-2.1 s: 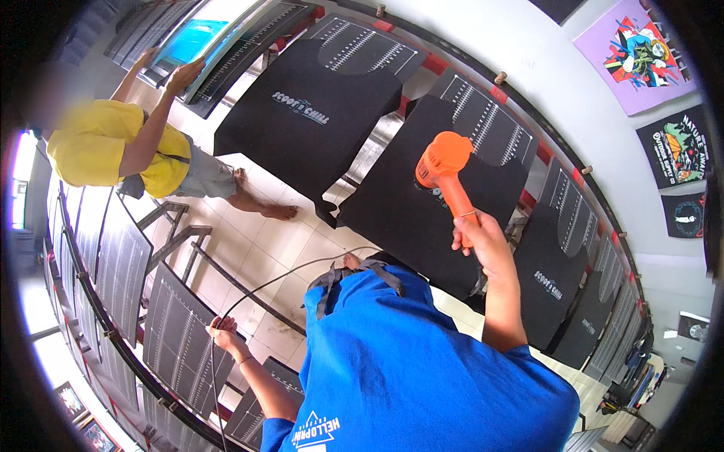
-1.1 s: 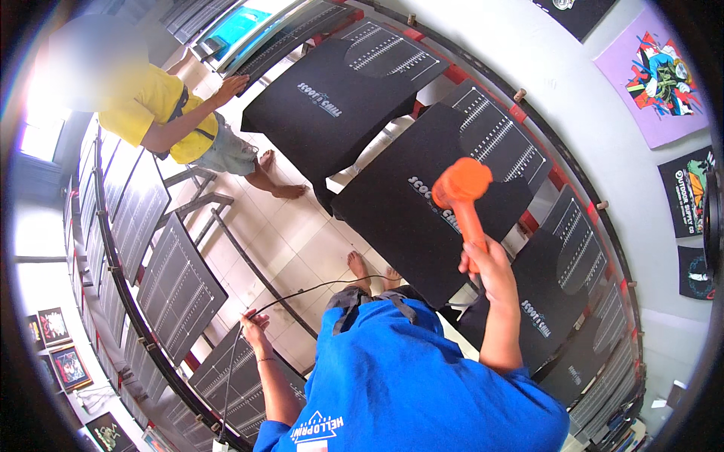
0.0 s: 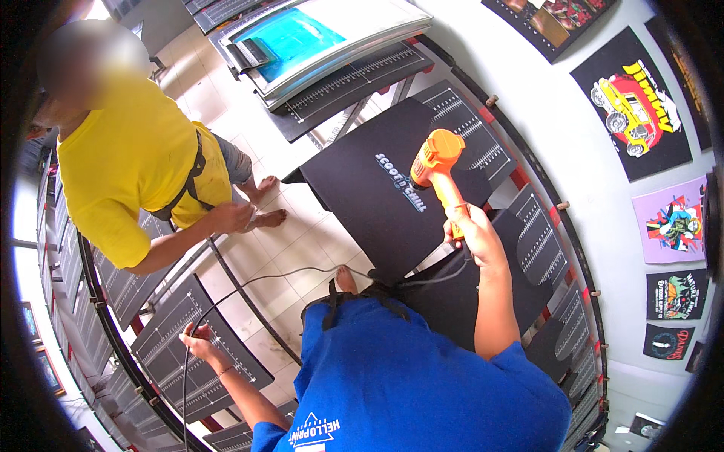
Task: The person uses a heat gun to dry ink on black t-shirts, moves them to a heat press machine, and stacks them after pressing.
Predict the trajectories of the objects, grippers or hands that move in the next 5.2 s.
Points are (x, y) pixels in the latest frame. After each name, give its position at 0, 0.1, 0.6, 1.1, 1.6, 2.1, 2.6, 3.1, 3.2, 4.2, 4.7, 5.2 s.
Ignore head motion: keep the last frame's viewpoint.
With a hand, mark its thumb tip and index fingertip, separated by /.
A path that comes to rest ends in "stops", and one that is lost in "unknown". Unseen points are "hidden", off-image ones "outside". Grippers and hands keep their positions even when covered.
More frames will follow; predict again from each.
orange heat gun: (438, 164) (433, 154) (420, 150) (423, 152) (430, 162) (421, 161) (403, 150) (391, 133) (391, 133) (398, 144) (413, 159) (422, 168)
left hand: (180, 334)/(190, 323) (177, 339)/(186, 327) (172, 347)/(180, 332) stops
right hand: (451, 208)/(447, 215) (444, 196)/(441, 202) (432, 191)/(431, 197) (435, 192)/(433, 198) (443, 202)/(441, 210) (435, 204)/(434, 210) (418, 192)/(418, 198) (408, 174)/(409, 182) (408, 173)/(409, 181) (417, 184)/(417, 191) (430, 202)/(429, 207) (438, 212)/(438, 219)

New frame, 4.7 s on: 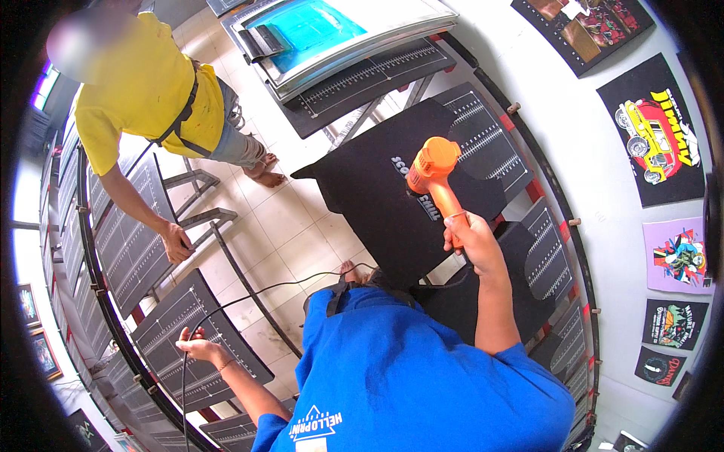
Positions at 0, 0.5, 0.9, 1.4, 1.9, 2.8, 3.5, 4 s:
orange heat gun: (434, 172) (445, 184) (450, 193) (460, 205) (466, 215) (466, 212) (449, 181) (427, 163)
right hand: (448, 219)/(446, 223) (456, 231)/(454, 236) (459, 239)/(457, 244) (467, 250)/(464, 252) (471, 258)/(467, 260) (471, 260)/(467, 262) (453, 229)/(449, 230) (436, 205)/(434, 210)

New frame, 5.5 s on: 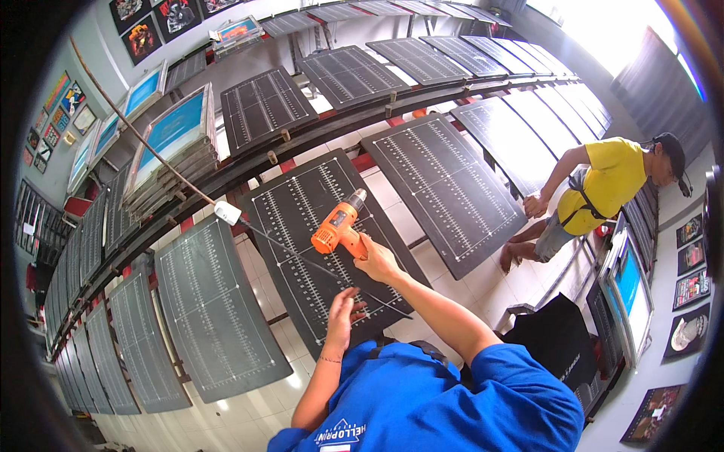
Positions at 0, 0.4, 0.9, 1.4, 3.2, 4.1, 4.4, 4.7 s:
orange heat gun: (338, 227) (338, 227) (347, 242) stops
black printed t-shirt: (625, 409) (625, 409) (625, 409) (625, 409) (625, 409) outside hidden hidden
left hand: (349, 299)/(355, 291) (338, 303)/(349, 304) (507, 296)/(506, 301) (547, 288)/(554, 282) (575, 271)/(574, 267) outside outside outside
right hand: (359, 261)/(365, 234) (358, 256)/(371, 237) (493, 366)/(486, 369) (505, 366)/(503, 384) (502, 376)/(493, 379) outside outside unknown

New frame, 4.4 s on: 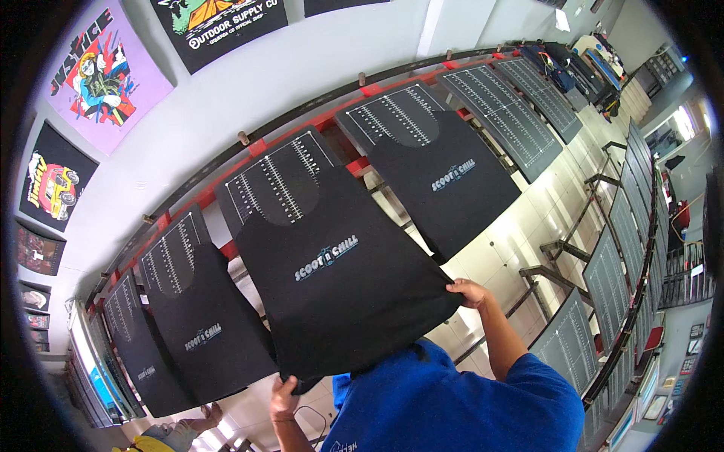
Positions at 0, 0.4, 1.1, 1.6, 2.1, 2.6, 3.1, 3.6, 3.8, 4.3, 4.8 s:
black printed t-shirt: (336, 277) (351, 184) (470, 86) (480, 164) (453, 188) (446, 182) (485, 144) (596, 116) (615, 122) (639, 112) (641, 105)
left hand: (292, 378)/(294, 368) (172, 327)/(174, 294) (326, 75)/(334, 69) (419, 265)/(413, 259) (424, 301)/(422, 303) (412, 268)/(412, 267) (362, 151)/(346, 150) (567, 36)/(549, 32) (591, 67)/(581, 58) (619, 89)/(617, 86) (625, 83)/(623, 81)
right hand: (447, 286)/(440, 292) (515, 133)/(488, 124) (557, 41)/(545, 39) (544, 167)/(534, 168) (531, 202)/(524, 204) (504, 180)/(490, 197) (538, 115)/(529, 116) (631, 126)/(626, 119) (637, 140)/(634, 137) (656, 158)/(655, 161) (654, 136)/(653, 138)

